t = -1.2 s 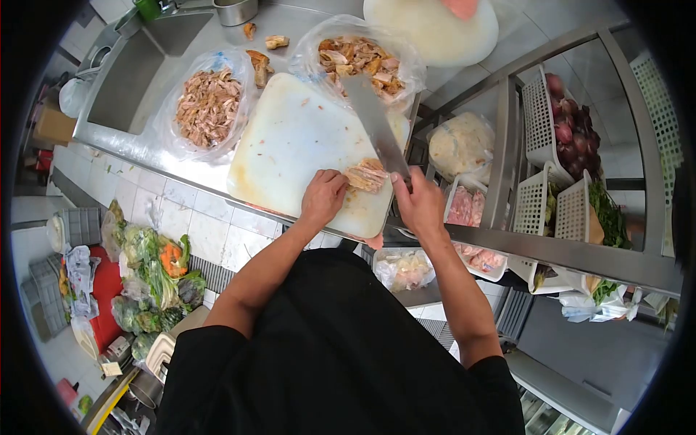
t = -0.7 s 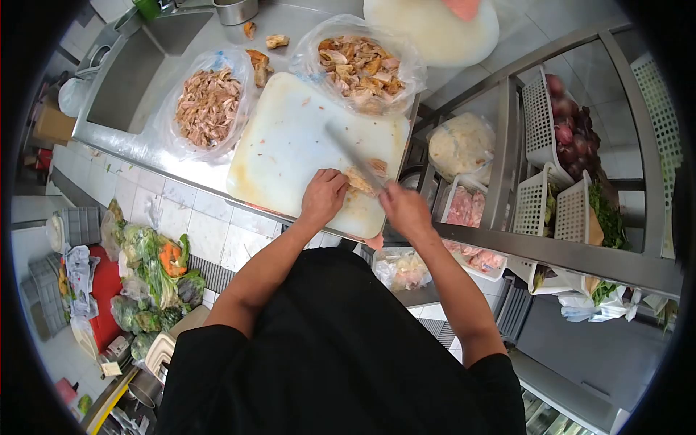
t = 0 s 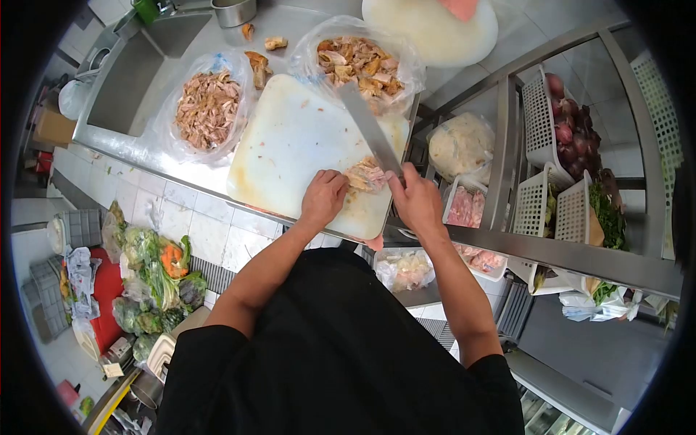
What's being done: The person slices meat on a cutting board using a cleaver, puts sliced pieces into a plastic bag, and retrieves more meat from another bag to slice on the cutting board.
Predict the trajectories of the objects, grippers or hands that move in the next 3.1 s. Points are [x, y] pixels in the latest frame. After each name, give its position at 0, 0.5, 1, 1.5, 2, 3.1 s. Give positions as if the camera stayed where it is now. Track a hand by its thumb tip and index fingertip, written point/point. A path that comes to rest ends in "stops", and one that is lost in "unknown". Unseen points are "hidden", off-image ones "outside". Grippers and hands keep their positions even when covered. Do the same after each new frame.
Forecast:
steel cleaver: [372, 133] [368, 126] [360, 126] [347, 148] [342, 161] [404, 143]
right hand: [389, 175]/[399, 172] [387, 169]/[394, 160] [384, 165]/[393, 166] [374, 181]/[383, 181] [368, 186]/[377, 182] [411, 175]/[417, 176]

